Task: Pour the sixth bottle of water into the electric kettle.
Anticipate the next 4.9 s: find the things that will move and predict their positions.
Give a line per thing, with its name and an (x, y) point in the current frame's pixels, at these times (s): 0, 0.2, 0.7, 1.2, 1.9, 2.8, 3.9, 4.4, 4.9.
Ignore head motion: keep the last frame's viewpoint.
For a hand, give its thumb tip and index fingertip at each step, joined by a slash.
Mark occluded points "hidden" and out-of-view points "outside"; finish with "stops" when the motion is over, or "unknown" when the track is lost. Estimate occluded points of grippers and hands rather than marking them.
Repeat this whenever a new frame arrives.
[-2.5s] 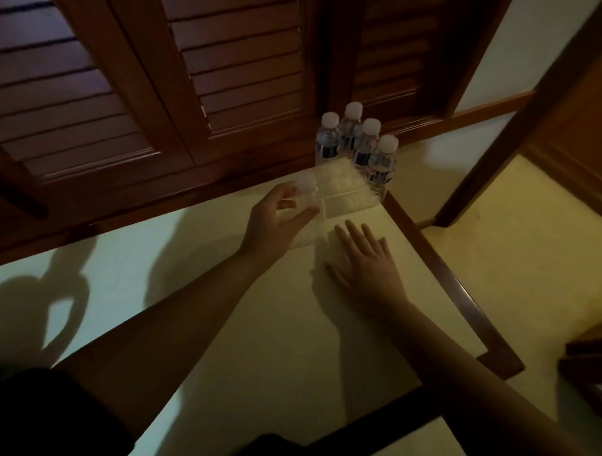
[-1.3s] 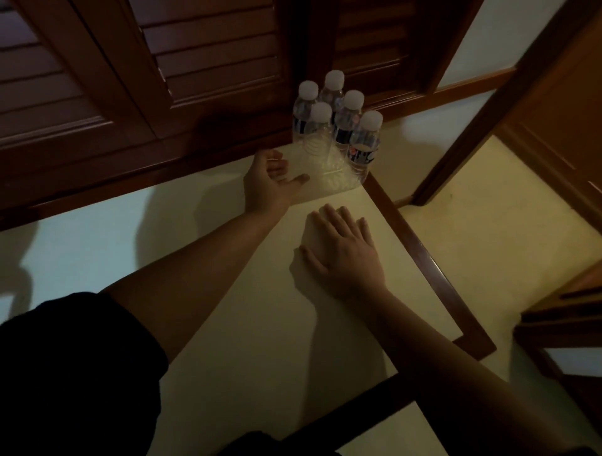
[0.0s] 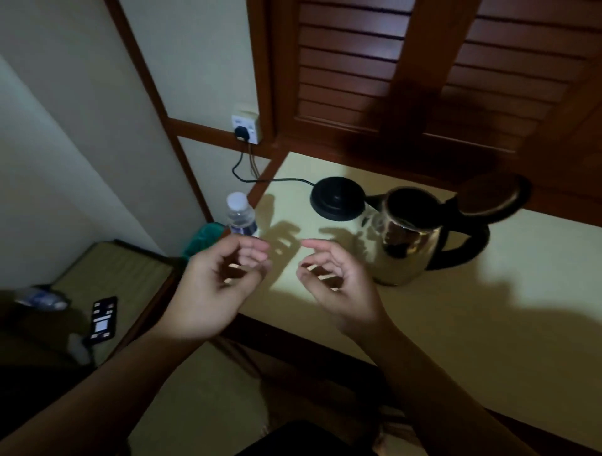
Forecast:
clear plastic water bottle: (243, 224) (243, 224) (250, 229) (369, 287) (386, 304) (379, 300) (381, 293) (361, 212) (364, 196)
white bottle cap: (237, 200) (237, 200) (246, 202) (374, 268) (396, 285) (386, 260) hidden (323, 295) (323, 295)
left hand: (267, 268)/(268, 254) (221, 221)/(215, 208) (253, 210)/(251, 191) (375, 277)/(382, 261) (418, 300)/(373, 272) (403, 262)/(361, 250) (378, 317)/(382, 287) (368, 232)/(367, 203) (370, 217)/(370, 186)
right hand: (298, 272)/(300, 246) (250, 253)/(266, 217) (237, 236)/(249, 212) (353, 295)/(370, 265) (366, 313)/(381, 291) (359, 315)/(386, 276) (409, 282)/(443, 248) (391, 268)/(444, 236) (389, 265)/(444, 235)

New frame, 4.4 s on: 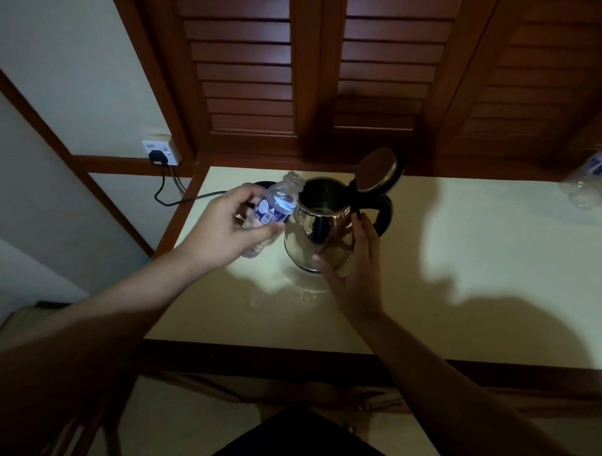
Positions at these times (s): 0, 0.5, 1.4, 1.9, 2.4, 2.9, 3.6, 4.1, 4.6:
clear plastic water bottle: (272, 210) (273, 194) (274, 190) (275, 189) (276, 186) (274, 182) (278, 183) (280, 180) (281, 179)
left hand: (282, 227)/(275, 200) (282, 213)/(276, 184) (278, 210)/(277, 179) (278, 209)/(280, 176) (278, 204)/(278, 175) (276, 200)/(280, 166) (276, 203)/(273, 176) (277, 199)/(275, 173) (277, 197)/(271, 171)

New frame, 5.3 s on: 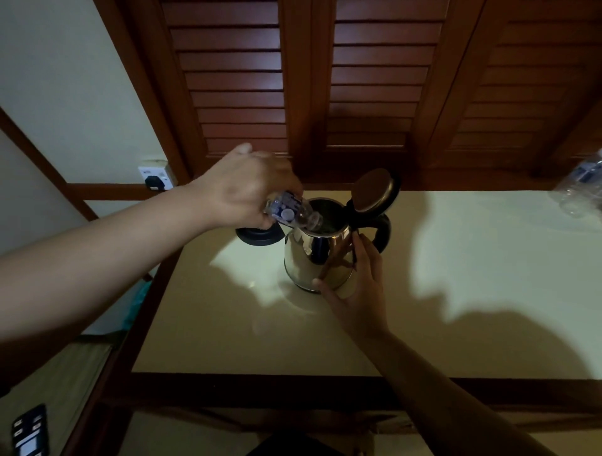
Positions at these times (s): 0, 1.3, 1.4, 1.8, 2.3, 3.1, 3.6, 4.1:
clear plastic water bottle: (287, 209) (312, 292) (327, 295) (329, 295) (327, 297) (327, 301) (347, 301) (502, 250)
white bottle cap: (261, 326) hidden hidden (264, 285) (327, 278) (330, 284) (350, 284) (508, 230)
left hand: (271, 221)/(298, 190) (298, 323)/(292, 280) (280, 331)/(278, 287) (286, 287)/(287, 275) (342, 284)/(339, 271) (332, 280)/(328, 278) (353, 323)/(350, 284) (506, 266)/(500, 242)
right hand: (317, 279)/(358, 233) (299, 317)/(312, 282) (308, 317)/(323, 291) (311, 318)/(327, 286) (310, 316)/(327, 287) (312, 316)/(325, 284) (333, 326)/(350, 291) (537, 294)/(532, 268)

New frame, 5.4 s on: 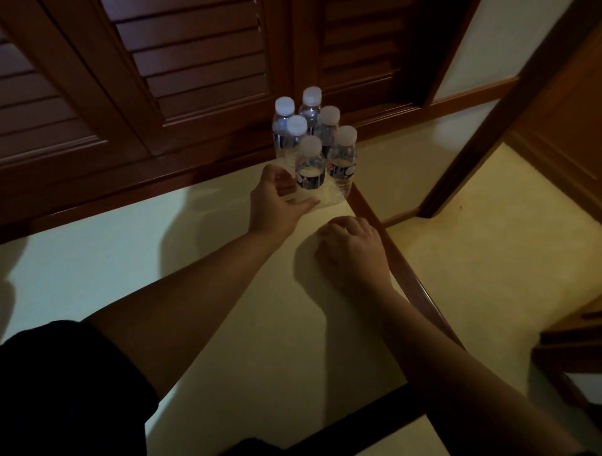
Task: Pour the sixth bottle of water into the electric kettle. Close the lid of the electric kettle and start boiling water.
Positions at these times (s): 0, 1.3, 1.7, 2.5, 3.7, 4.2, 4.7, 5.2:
left hand: (319, 200)/(291, 180) outside outside outside outside outside outside outside
right hand: (323, 245)/(323, 235) outside outside outside outside outside outside outside

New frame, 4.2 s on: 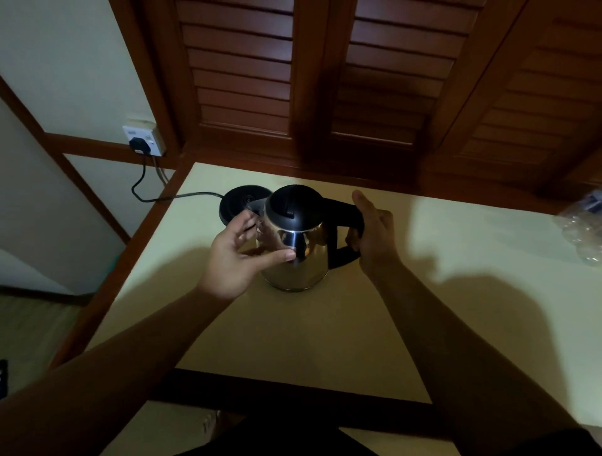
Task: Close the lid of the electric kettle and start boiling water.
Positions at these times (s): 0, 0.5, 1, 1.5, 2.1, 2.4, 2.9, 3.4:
steel electric kettle with hinged lid: (295, 239) (251, 176) (244, 175) (249, 177) (249, 184) stops
left hand: (290, 257)/(268, 214) (232, 181)/(219, 137) (225, 170)/(215, 137) (228, 174)/(215, 137) (225, 182)/(216, 148) (225, 182)/(214, 147) (227, 185)/(214, 150) (228, 187)/(214, 152)
right hand: (352, 195)/(346, 230) (318, 140)/(308, 161) (300, 141)/(293, 162) (302, 139)/(293, 156) (302, 151)/(295, 172) (308, 144)/(290, 177) (300, 143)/(293, 178) (282, 134)/(288, 174)

